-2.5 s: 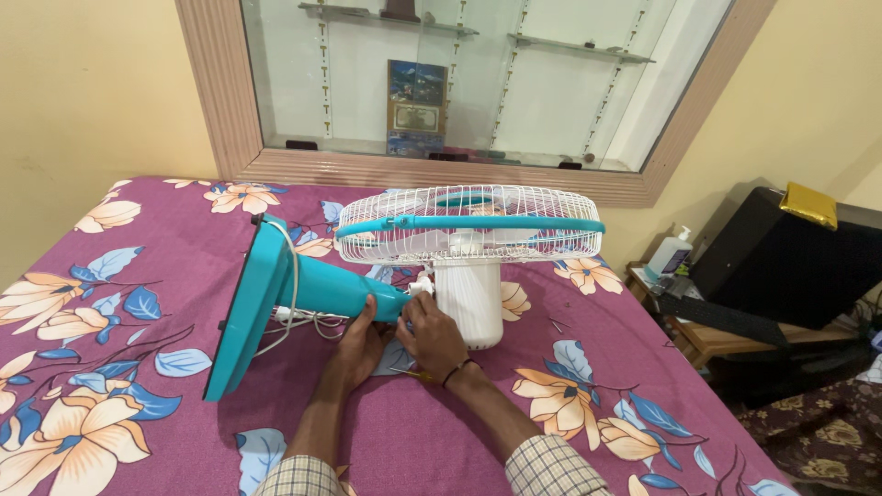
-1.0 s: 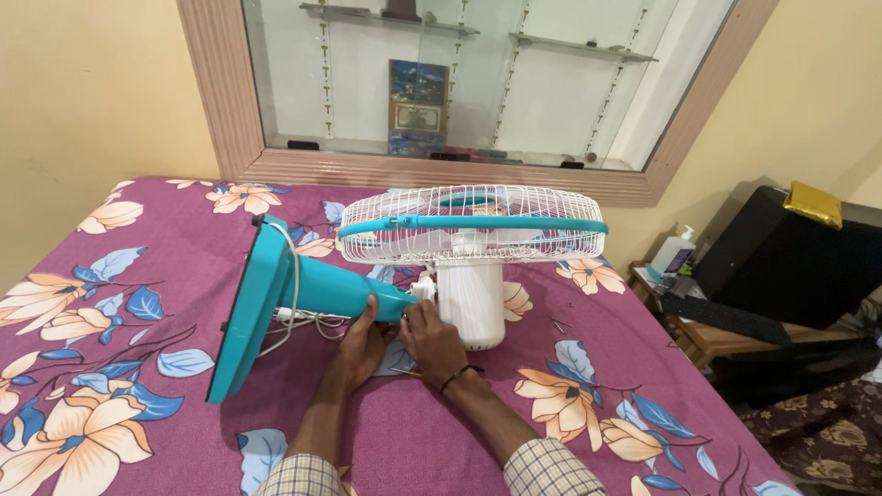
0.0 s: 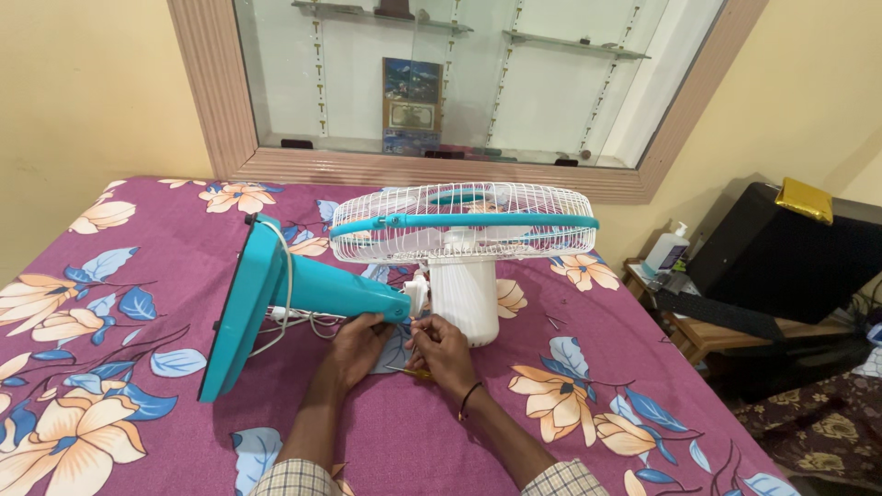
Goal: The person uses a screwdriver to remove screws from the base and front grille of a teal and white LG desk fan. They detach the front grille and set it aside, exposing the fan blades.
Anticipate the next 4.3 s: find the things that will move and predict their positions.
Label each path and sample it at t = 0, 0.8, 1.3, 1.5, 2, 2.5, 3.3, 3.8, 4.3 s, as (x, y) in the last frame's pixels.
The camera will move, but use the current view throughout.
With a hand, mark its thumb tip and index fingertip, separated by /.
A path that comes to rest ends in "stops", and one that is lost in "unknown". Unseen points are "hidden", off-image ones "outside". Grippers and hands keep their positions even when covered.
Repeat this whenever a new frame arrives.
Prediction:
small metal bolt: (412, 322) (433, 334) (490, 370) (507, 367) (526, 367) (533, 367) (550, 362) stops
left hand: (379, 313)/(384, 302) (372, 335)/(380, 332) (414, 351)/(431, 350) (466, 367)/(482, 363) (507, 371)/(521, 350) (498, 377)/(494, 355) (518, 362)/(515, 363) (530, 361)/(531, 359) (536, 360)/(534, 352)
right hand: (414, 329)/(411, 330) (440, 337)/(438, 340) (498, 360)/(491, 359) (519, 367)/(515, 369) (534, 370)/(531, 364) (539, 375)/(545, 373) (556, 367)/(561, 362) (555, 370)/(561, 366) (560, 364)/(563, 360)

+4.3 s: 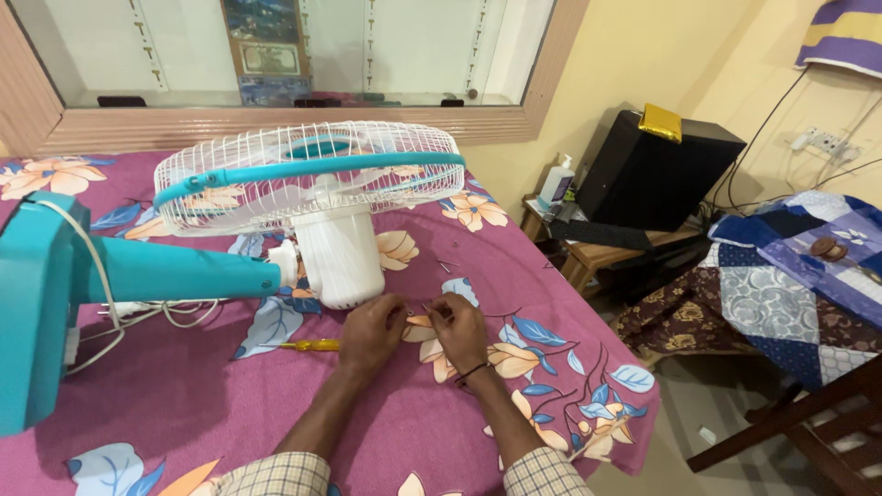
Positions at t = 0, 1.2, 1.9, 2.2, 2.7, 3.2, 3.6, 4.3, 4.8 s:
teal fan base with stand: (74, 282) (74, 282) (74, 283) (73, 287) (72, 291) (68, 294) (11, 313) (50, 307) (53, 309)
small metal bolt: (419, 306) (190, 313) hidden hidden hidden hidden hidden hidden hidden
teal grille retaining ring: (311, 165) (312, 169) (315, 169) (318, 171) (311, 176) (318, 174) (331, 168) (331, 176) (324, 176)
left hand: (405, 311)/(403, 303) (193, 313)/(186, 315) (208, 278)/(199, 282) (215, 274)/(235, 268) (213, 278)/(218, 266) (208, 275)/(216, 266) (167, 274)/(199, 263) (187, 277)/(201, 277) (190, 277)/(169, 277)
right hand: (431, 310)/(435, 306) (330, 290)/(342, 279) (302, 292)/(365, 233) (300, 289)/(362, 235) (301, 285)/(356, 235) (308, 284)/(361, 238) (316, 279)/(365, 236) (318, 281)/(371, 240) (317, 282)/(363, 236)

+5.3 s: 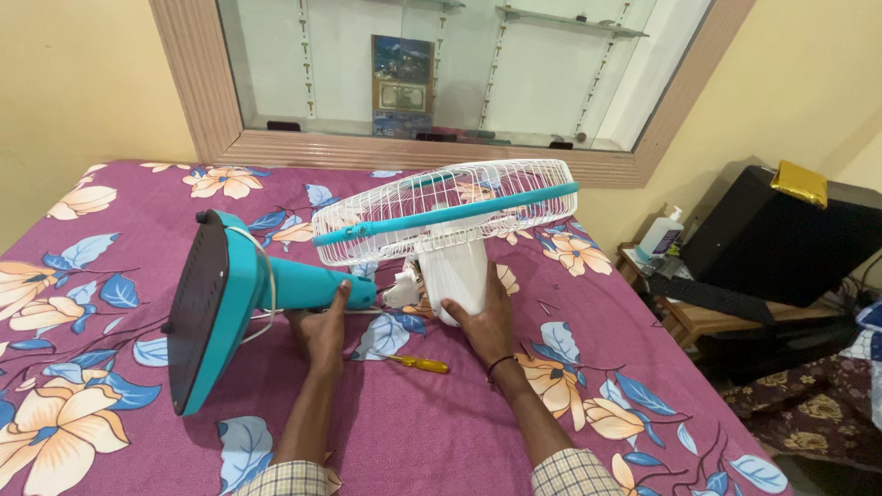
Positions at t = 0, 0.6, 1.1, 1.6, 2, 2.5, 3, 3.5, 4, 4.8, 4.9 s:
white fan head with wire grille and motor: (448, 229) (444, 226) (448, 222) (442, 227) (448, 228) (446, 227) (433, 211) (434, 214) (438, 221) (415, 221) (416, 223)
teal fan base with stand: (241, 295) (242, 293) (239, 294) (223, 235) stops
teal grille retaining ring: (445, 215) (441, 215) (445, 214) (440, 223) (448, 221) (445, 228) (438, 284) (437, 308) (439, 335) (421, 344) (421, 346)
left hand: (349, 283)/(303, 288) (322, 282)/(342, 305) (319, 286)/(340, 309) (307, 270)/(354, 287) (309, 235)/(358, 251) (329, 232)/(359, 238) (343, 259)/(345, 259) (329, 263)/(341, 253) (344, 266)/(324, 273) (336, 285)/(341, 277) (338, 288)/(340, 279)
right hand: (440, 302)/(488, 257) (442, 303)/(487, 259) (454, 293)/(486, 258) (491, 263)/(506, 248) (554, 198)/(552, 196) (525, 198)/(518, 190) (536, 245)/(516, 233) (515, 288)/(505, 270) (507, 319)/(500, 288) (488, 322)/(498, 285) (487, 317)/(499, 279)

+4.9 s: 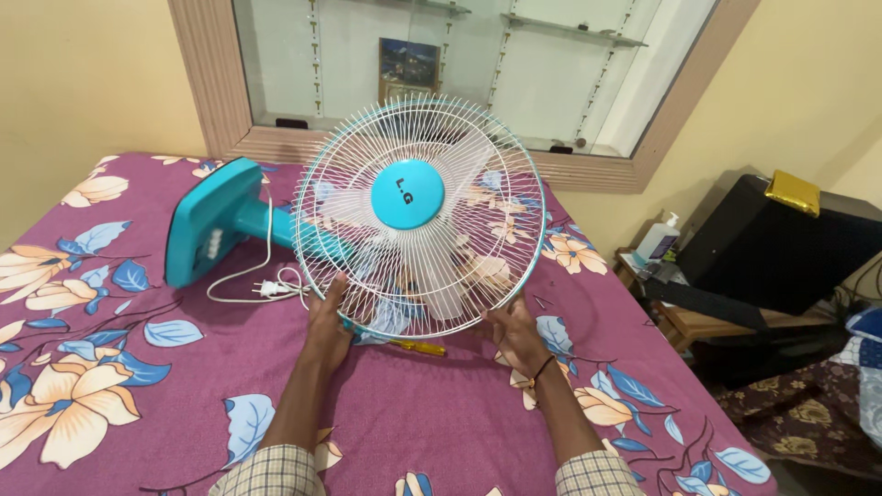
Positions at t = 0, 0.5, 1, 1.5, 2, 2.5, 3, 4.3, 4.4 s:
teal grille retaining ring: (420, 335) (423, 335) (423, 342) (417, 325) (418, 326) (419, 327) (409, 337) (398, 342) (397, 338)
left hand: (342, 276)/(343, 269) (351, 280)/(336, 282) (343, 276)/(335, 285) (342, 271)/(334, 283) (337, 266)/(341, 281) (333, 263)/(340, 277) (320, 273)/(332, 284) (325, 296)/(332, 306) (319, 296)/(328, 302)
right hand: (484, 308)/(496, 273) (494, 307)/(511, 284) (455, 350)/(464, 345) (464, 307)/(464, 338) (419, 361)/(423, 343) (434, 356)/(431, 350) (430, 344)/(428, 337) (425, 348)/(425, 359) (428, 344)/(424, 357)

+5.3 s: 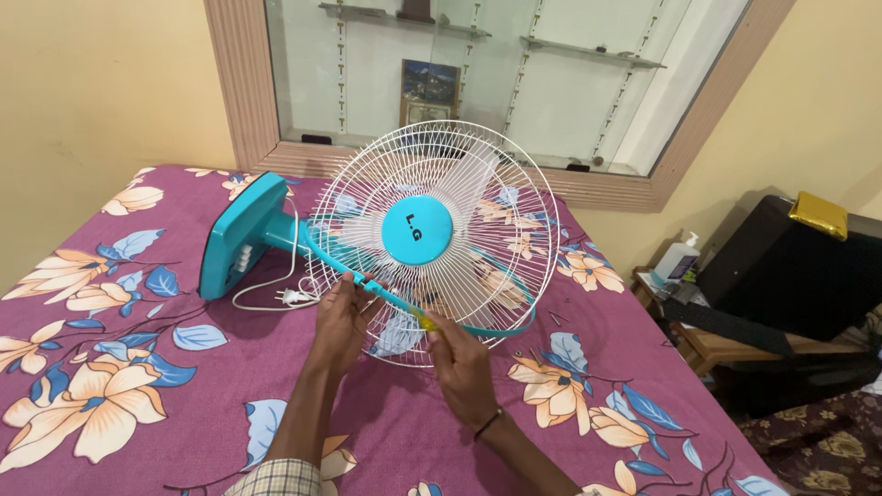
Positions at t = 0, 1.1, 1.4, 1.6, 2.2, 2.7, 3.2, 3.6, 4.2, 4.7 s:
yellow-handled screwdriver: (423, 320) (419, 324) (419, 325) (418, 324) (422, 323) (414, 335) stops
left hand: (347, 271)/(370, 279) (356, 272)/(372, 275) (353, 284)/(374, 289) (356, 275)/(373, 293) (362, 283)/(369, 295) (356, 282)/(361, 299) (360, 284)/(367, 301) (360, 285)/(367, 301) (376, 297)/(377, 304) (377, 297)/(379, 308)
right hand: (434, 332)/(423, 315) (426, 336)/(416, 326) (427, 334)/(418, 327) (425, 334)/(417, 326) (430, 337)/(423, 326) (425, 341)/(416, 334) (418, 342)/(408, 336) stops

